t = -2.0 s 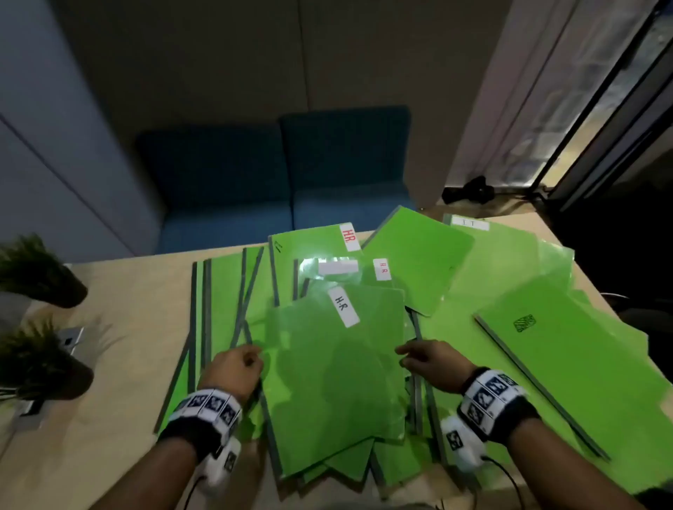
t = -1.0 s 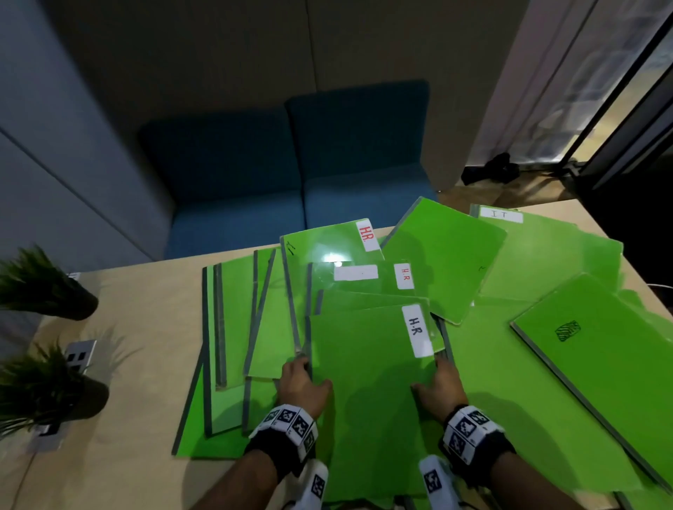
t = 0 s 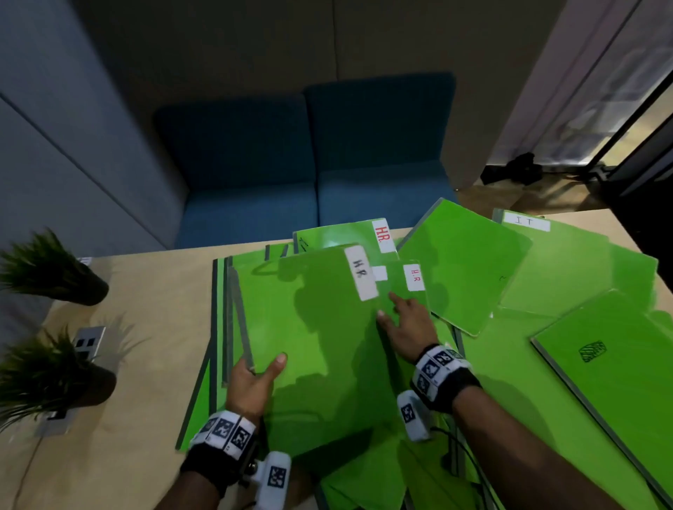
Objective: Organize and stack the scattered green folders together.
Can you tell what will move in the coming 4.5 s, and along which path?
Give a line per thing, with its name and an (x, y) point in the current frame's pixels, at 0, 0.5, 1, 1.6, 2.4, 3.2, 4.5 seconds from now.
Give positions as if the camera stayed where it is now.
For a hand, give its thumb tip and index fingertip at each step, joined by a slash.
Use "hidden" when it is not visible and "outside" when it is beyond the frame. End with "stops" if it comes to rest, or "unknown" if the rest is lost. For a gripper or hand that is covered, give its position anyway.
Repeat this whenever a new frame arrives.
green folder with black H-R side label: (313, 349) (262, 351) (264, 364) (242, 330) (261, 338) hidden hidden
green folder with red H.R label and blank sticker: (397, 289) (366, 314) (344, 292) (423, 241) (388, 248) (323, 359) (305, 358)
left hand: (288, 352)/(262, 348) (228, 356)/(221, 354) (229, 368)/(221, 366) (211, 345)/(203, 346) (245, 338)/(239, 330) (292, 370)/(276, 341) (263, 356)/(246, 352)
right hand: (380, 312)/(393, 297) (398, 319)/(419, 299) (374, 303)/(394, 292) (465, 253)/(504, 213) (439, 257)/(462, 236) (382, 330)/(394, 296) (389, 377)/(405, 377)

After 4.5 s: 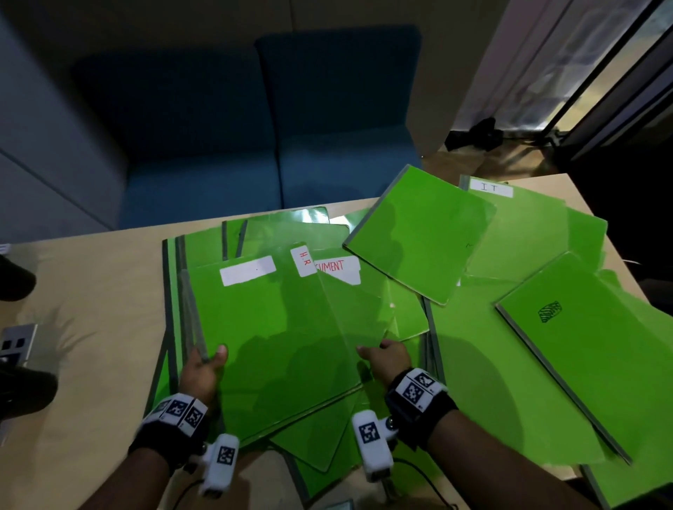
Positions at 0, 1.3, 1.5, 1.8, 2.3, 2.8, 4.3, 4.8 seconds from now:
green folder with red H.R label and blank sticker: (273, 342) (301, 306) (300, 303) (285, 307) hidden hidden hidden hidden
plain green folder with grey spine: (357, 321) (417, 249) (436, 221) (411, 213) (297, 359) (235, 384) (238, 365) hidden
plain bright green folder: (421, 233) (421, 233) (444, 129) hidden hidden hidden hidden hidden
green folder labelled DOCUMENT: (363, 289) (363, 289) (363, 289) (363, 289) (363, 289) (323, 327) (339, 226) (264, 351)
left hand: (227, 343)/(209, 340) (257, 304)/(241, 300) (256, 302)/(237, 297) (250, 310)/(233, 305) (214, 351)/(239, 361) (182, 392)/(179, 376) (189, 363)/(182, 354) (214, 343)/(236, 364)
right hand: (361, 352)/(377, 350) (448, 237)/(465, 240) (466, 208)/(495, 196) (448, 202)/(472, 192) (340, 316)/(351, 281) (355, 326)/(385, 295) (390, 216)/(404, 201) (322, 317)/(348, 282)

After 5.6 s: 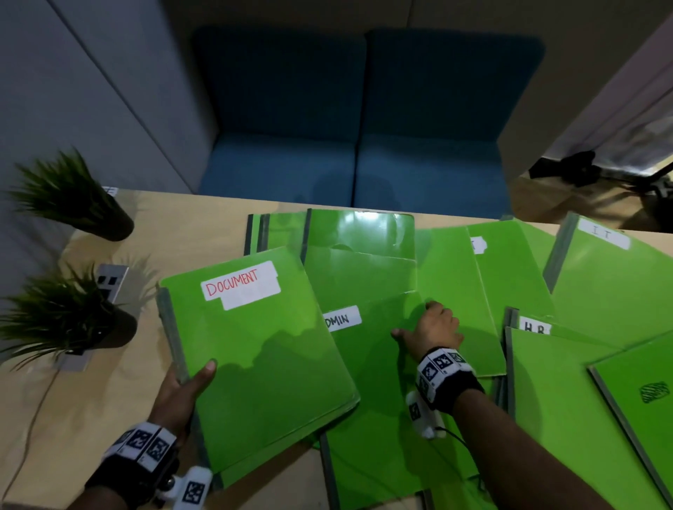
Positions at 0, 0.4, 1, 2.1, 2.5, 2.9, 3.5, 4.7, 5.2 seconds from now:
green folder labelled DOCUMENT: (258, 360) (238, 366) (254, 364) (278, 369) (264, 369) (228, 325) hidden hidden hidden
green folder labelled ADMIN: (379, 389) (365, 338) (367, 336) (487, 291) (372, 341) (330, 375) (294, 360) (317, 362) (315, 362)
glossy plain green folder: (360, 252) (360, 252) (360, 252) (360, 252) (360, 252) (360, 252) (372, 274) (438, 305) (466, 279)
plain light green folder: (450, 273) (450, 273) (450, 273) (450, 273) (450, 273) (450, 273) (450, 273) (497, 262) hidden
left hand: (218, 360)/(207, 352) (197, 371)/(184, 359) (212, 369)/(200, 361) (238, 373)/(231, 360) (256, 357)/(249, 343) (253, 376)/(256, 350) (262, 366)/(247, 338) (282, 361)/(269, 341) (280, 362)/(268, 335)
right hand: (393, 332)/(432, 307) (391, 290)/(431, 286) (392, 299)/(425, 278) (560, 249)/(571, 239) (416, 282)/(442, 268) (376, 299)/(389, 279) (383, 288)/(411, 283) (470, 306)/(499, 303) (505, 274)/(514, 264)

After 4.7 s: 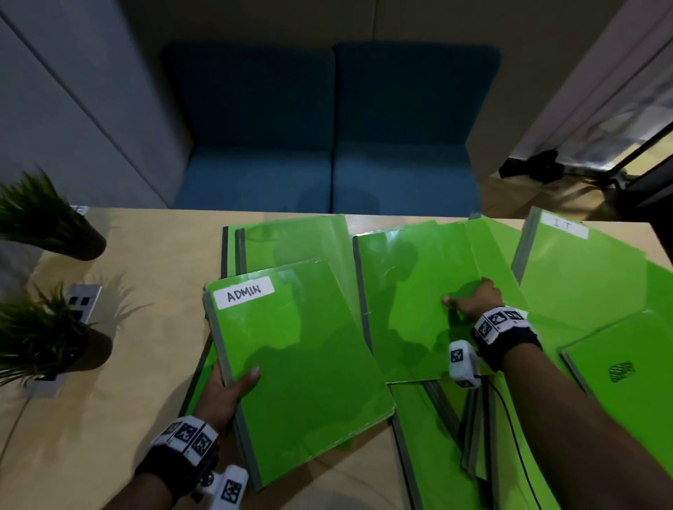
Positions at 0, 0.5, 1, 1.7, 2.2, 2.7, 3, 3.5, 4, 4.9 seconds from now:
green folder labelled ADMIN: (299, 368) (295, 367) (283, 372) hidden hidden hidden hidden hidden hidden hidden
glossy plain green folder: (412, 303) (434, 276) (405, 290) (289, 373) (375, 375) (445, 400) (449, 398) (382, 392) (386, 397) (386, 397)
green folder with small black scribble: (626, 389) (626, 389) (626, 389) (626, 389) (626, 389) outside (629, 462) (563, 439) (541, 426) (584, 335)
left hand: (262, 370)/(250, 351) (260, 370)/(247, 345) (260, 367)/(244, 346) (235, 384)/(239, 369) (348, 375)/(328, 344) (397, 382)/(363, 352) (404, 384)/(363, 347) (340, 384)/(310, 357) (339, 387)/(318, 361) (342, 394)/(330, 369)
right hand: (445, 302)/(472, 297) (473, 269)/(481, 259) (436, 292)/(443, 291) (339, 342)/(362, 306) (418, 349)/(444, 317) (597, 415)/(616, 401) (568, 407)/(577, 388) (586, 427)/(635, 435) (563, 412)/(615, 419) (653, 329)/outside

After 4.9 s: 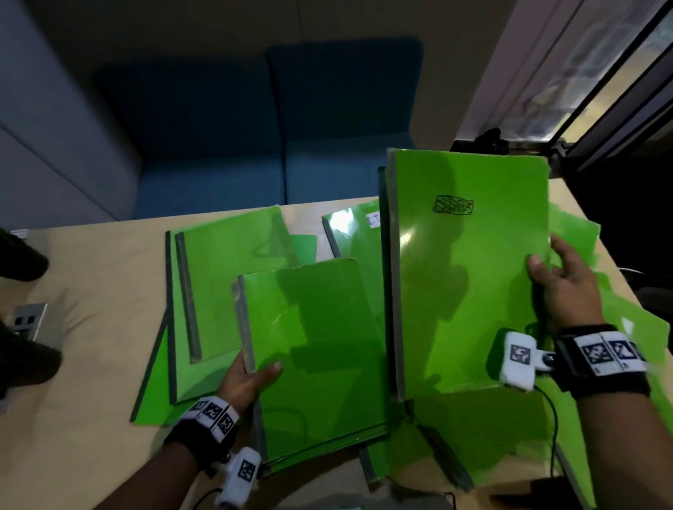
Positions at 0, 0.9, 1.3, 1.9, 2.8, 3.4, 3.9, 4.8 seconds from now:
green folder with small black scribble: (470, 271) (318, 356) (322, 355) (318, 353) hidden hidden hidden hidden
green folder with bold H.R corner label: hidden (467, 344) (478, 347) (501, 298) (308, 360) (305, 362) (286, 367) (291, 365)
green folder with torn white label: (473, 431) (473, 431) (473, 431) (473, 431) (473, 431) (453, 360) (414, 255) (414, 230)
green folder with small torn IT label: (355, 229) (355, 229) (355, 229) (355, 229) (355, 229) (355, 229) (324, 223) hidden
left hand: (283, 366)/(273, 346) (277, 359)/(261, 348) (274, 363)/(263, 348) (276, 361)/(261, 343) (277, 359)/(262, 348) (269, 361)/(253, 351) (241, 372)/(222, 358) (246, 375)/(228, 367)
right hand: (533, 259)/(553, 233) (467, 323)/(494, 316) (501, 342)/(546, 339) (534, 311)/(556, 322) (361, 330)/(378, 313) (467, 344)/(506, 325) (449, 248)/(471, 254) (461, 235)/(469, 239)

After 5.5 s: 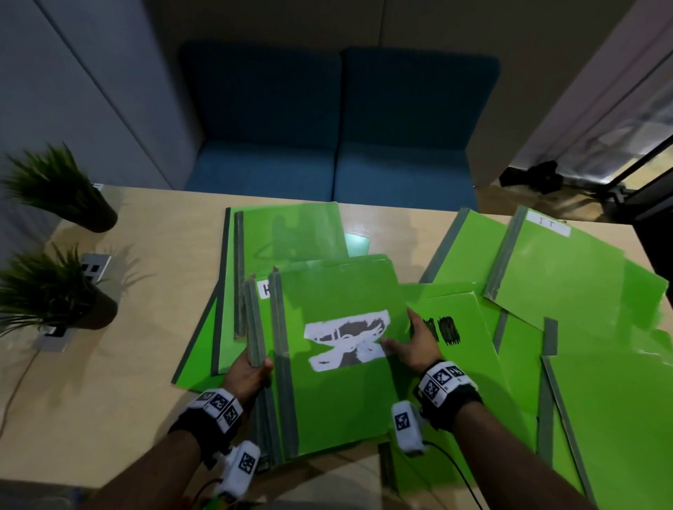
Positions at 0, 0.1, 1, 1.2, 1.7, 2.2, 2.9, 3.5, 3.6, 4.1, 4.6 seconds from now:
green folder with torn white label: (345, 352) (337, 351) (330, 359) (328, 360) (333, 354) (425, 366) (454, 374) (404, 367) (399, 365) hidden hidden
green folder with four blacked-out marks: (463, 352) (463, 352) (451, 382) (457, 380) (553, 335) outside outside (533, 377) (588, 376) (545, 363) (559, 357)
plain lime green folder with grey spine: (615, 426) (615, 426) (615, 426) (615, 426) (615, 426) (615, 426) (615, 426) (615, 426) (615, 426) outside (662, 415)
left hand: (280, 353)/(271, 359) (281, 351)/(274, 352) (292, 347)/(276, 342) (287, 347)/(275, 340) (291, 352)/(281, 345) (388, 349)/(363, 337) (423, 357)/(386, 342) (409, 355)/(383, 354) (409, 351)/(384, 357) (403, 367)/(365, 343) (415, 368)/(364, 341)
right hand: (383, 343)/(405, 311) (373, 339)/(399, 307) (457, 362)/(501, 350) (463, 359)/(500, 344) (577, 321)/(609, 332) outside outside (509, 348)/(530, 325) (497, 342)/(519, 318) (517, 308)/(519, 310) (582, 344)/(608, 340)

